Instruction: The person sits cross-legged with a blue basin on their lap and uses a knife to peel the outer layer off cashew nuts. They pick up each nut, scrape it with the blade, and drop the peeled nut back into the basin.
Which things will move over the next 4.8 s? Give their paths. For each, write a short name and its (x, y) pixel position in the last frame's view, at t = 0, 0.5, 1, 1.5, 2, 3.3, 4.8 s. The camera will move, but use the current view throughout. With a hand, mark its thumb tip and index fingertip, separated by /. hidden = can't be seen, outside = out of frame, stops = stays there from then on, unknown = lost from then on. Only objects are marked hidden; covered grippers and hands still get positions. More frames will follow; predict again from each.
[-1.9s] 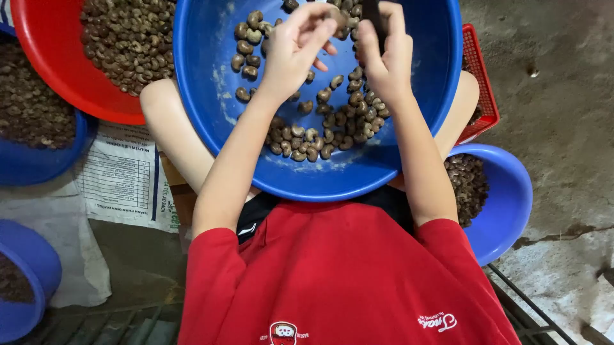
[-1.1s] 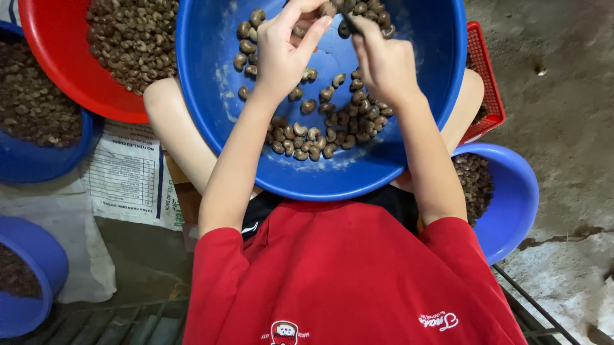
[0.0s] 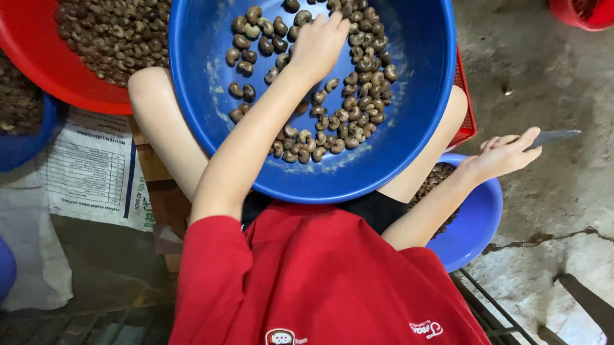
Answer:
dark-bladed knife: (551, 137) (464, 54) (345, 34) (348, 37) (344, 49) (370, 33) (348, 34)
pale brown cashew nut: hidden (351, 45) (320, 28) (320, 33) (322, 32) (345, 45) (331, 35)
left hand: (329, 40)/(340, 25) (350, 53)/(357, 42) (318, 44)/(305, 9) (321, 45)/(311, 23) (319, 48)/(295, 15) (341, 61)/(349, 38) (329, 48)/(328, 30)
right hand: (541, 134)/(537, 129) (461, 65)/(447, 50) (353, 50)/(359, 34) (357, 53)/(361, 39) (355, 63)/(357, 46) (352, 50)/(375, 14) (354, 48)/(361, 35)

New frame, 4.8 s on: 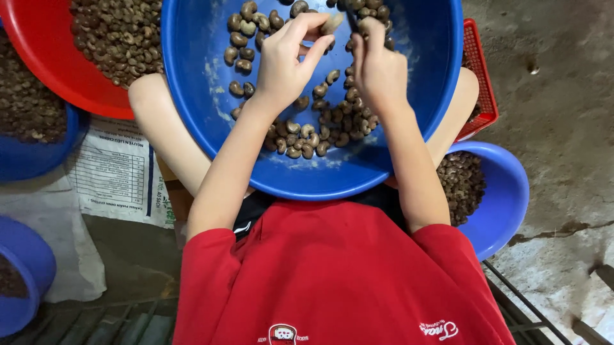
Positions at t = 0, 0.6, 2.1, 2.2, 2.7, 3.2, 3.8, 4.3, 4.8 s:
dark-bladed knife: (352, 21) (390, 15) (342, 24) (353, 9) (349, 26) (351, 24) (364, 14) (365, 11) (355, 20)
pale brown cashew nut: (331, 24) (368, 46) hidden hidden hidden hidden hidden hidden hidden
brown cashew nut: hidden hidden (323, 15) (320, 12) (328, 20) (321, 22) (342, 46) (328, 23) (318, 18)
left hand: (330, 38)/(328, 19) (361, 60)/(360, 34) (316, 28)/(320, 4) (313, 27)/(317, 1) (319, 31)/(326, 8) (319, 40)/(310, 4) (335, 53)/(335, 27) (329, 38)/(326, 13) (317, 32)/(314, 4)
right hand: (359, 36)/(366, 21) (379, 30)/(390, 1) (351, 39)/(356, 23) (361, 28)/(370, 11) (356, 40)/(360, 26) (356, 41)/(362, 24) (356, 30)/(358, 12) (369, 31)/(367, 12) (364, 35)/(369, 22)

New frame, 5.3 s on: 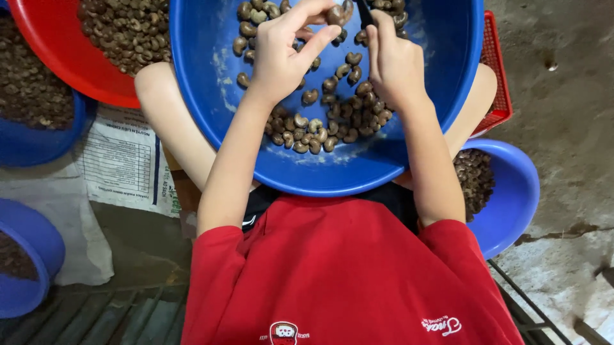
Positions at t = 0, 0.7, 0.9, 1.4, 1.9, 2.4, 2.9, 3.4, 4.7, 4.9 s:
dark-bladed knife: (365, 13) (440, 33) (457, 39) (577, 93) (511, 62) (476, 43) (382, 45) (390, 42) outside outside
brown cashew nut: (339, 13) (401, 54) (416, 64) hidden hidden hidden hidden hidden hidden hidden
brown cashew nut: hidden hidden hidden hidden hidden (413, 31) (369, 27) (376, 29) outside outside
left hand: (337, 33)/(335, 1) (376, 68)/(386, 27) (376, 70)/(388, 41) (348, 59)/(354, 55) (413, 66)/(417, 50) (412, 31)/(421, 15) (364, 33)/(371, 13) (367, 36)/(370, 21) outside outside
right hand: (371, 31)/(375, 10) (415, 43)/(429, 11) (431, 58)/(441, 27) (548, 97)/(566, 79) (481, 69)/(487, 58) (460, 58)/(452, 50) (387, 71)/(386, 59) (392, 68)/(391, 54) outside (357, 1)/outside

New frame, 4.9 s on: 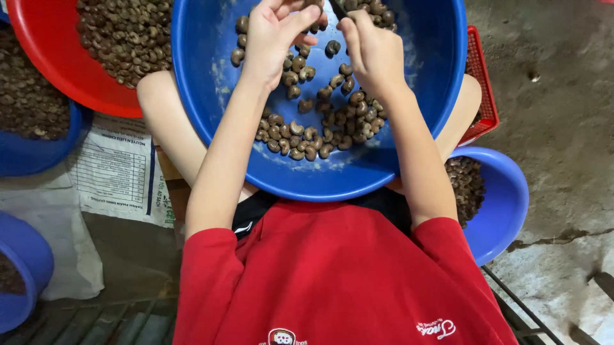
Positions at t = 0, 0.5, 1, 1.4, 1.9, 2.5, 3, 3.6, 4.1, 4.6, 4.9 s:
dark-bladed knife: (339, 11) (351, 12) (352, 13) (340, 28) (354, 31) (359, 15) (351, 18) (364, 26) (339, 32) (350, 26) (337, 27)
brown cashew nut: (314, 5) (327, 13) (325, 13) (317, 18) (339, 26) (329, 11) (331, 16) (333, 22) (322, 23) (322, 27) (322, 30)
left hand: (315, 13)/outside (327, 30)/(325, 2) (323, 29)/(325, 9) (320, 31)/(306, 4) (334, 39)/(330, 10) (324, 20)/outside (317, 16)/outside (330, 33)/(333, 12) (316, 27)/(326, 14) (311, 23)/(320, 9) (313, 24)/(324, 14)
right hand: (346, 24)/(346, 19) (358, 21)/(366, 18) (358, 25)/(361, 14) (350, 41)/(349, 29) (357, 9)/(344, 31) (357, 22)/outside (357, 27)/(360, 9) (352, 29)/(352, 5) (347, 42)/(346, 24) (357, 38)/(361, 18) (346, 42)/(352, 22)

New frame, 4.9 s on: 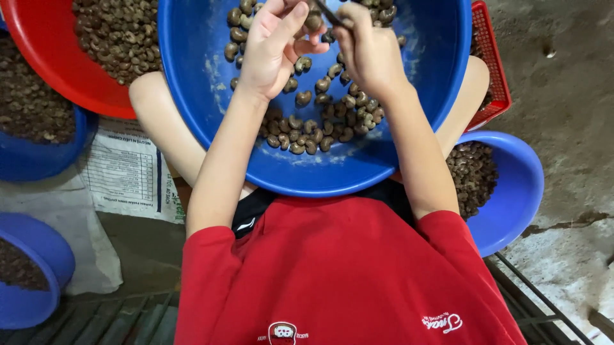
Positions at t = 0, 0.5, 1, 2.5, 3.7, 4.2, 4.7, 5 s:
dark-bladed knife: (329, 14) (361, 7) (379, 13) (335, 17) (332, 16) (333, 22) (347, 15) (360, 11)
left hand: (301, 13)/(313, 2) (306, 10)/outside (298, 10)/(324, 4) (305, 12)/outside (296, 10)/outside (306, 19)/outside (305, 22)/outside (303, 22)/(301, 1)
right hand: (341, 29)/(345, 7) (357, 13)/outside (362, 9)/outside (338, 25)/outside (342, 29)/(344, 13) (341, 30)/(345, 17) (347, 18)/(349, 4) (359, 12)/outside

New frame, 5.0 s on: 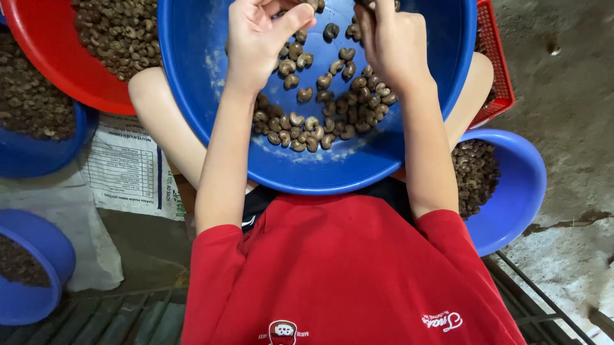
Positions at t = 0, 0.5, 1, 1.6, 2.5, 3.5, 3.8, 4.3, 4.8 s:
dark-bladed knife: (366, 5) (377, 11) (608, 122) (338, 3) (348, 20) (345, 20) (355, 14) (373, 10) (343, 9)
brown cashew nut: hidden hidden hidden outside (323, 9) (316, 12) (319, 18) (348, 30) (319, 3)
left hand: (308, 15)/outside (351, 48)/(345, 6) (289, 54)/(293, 39) (309, 2)/outside (327, 20)/(324, 10) (321, 20)/(312, 11) (322, 23)/(317, 15) (342, 41)/(342, 23) (318, 17)/outside
right hand: (364, 7)/outside (348, 13)/outside (604, 121)/(609, 113) (346, 21)/(351, 7) (358, 41)/(363, 20) (355, 37)/(361, 23) (360, 33)/(367, 16) (353, 31)/outside (354, 32)/(358, 8)

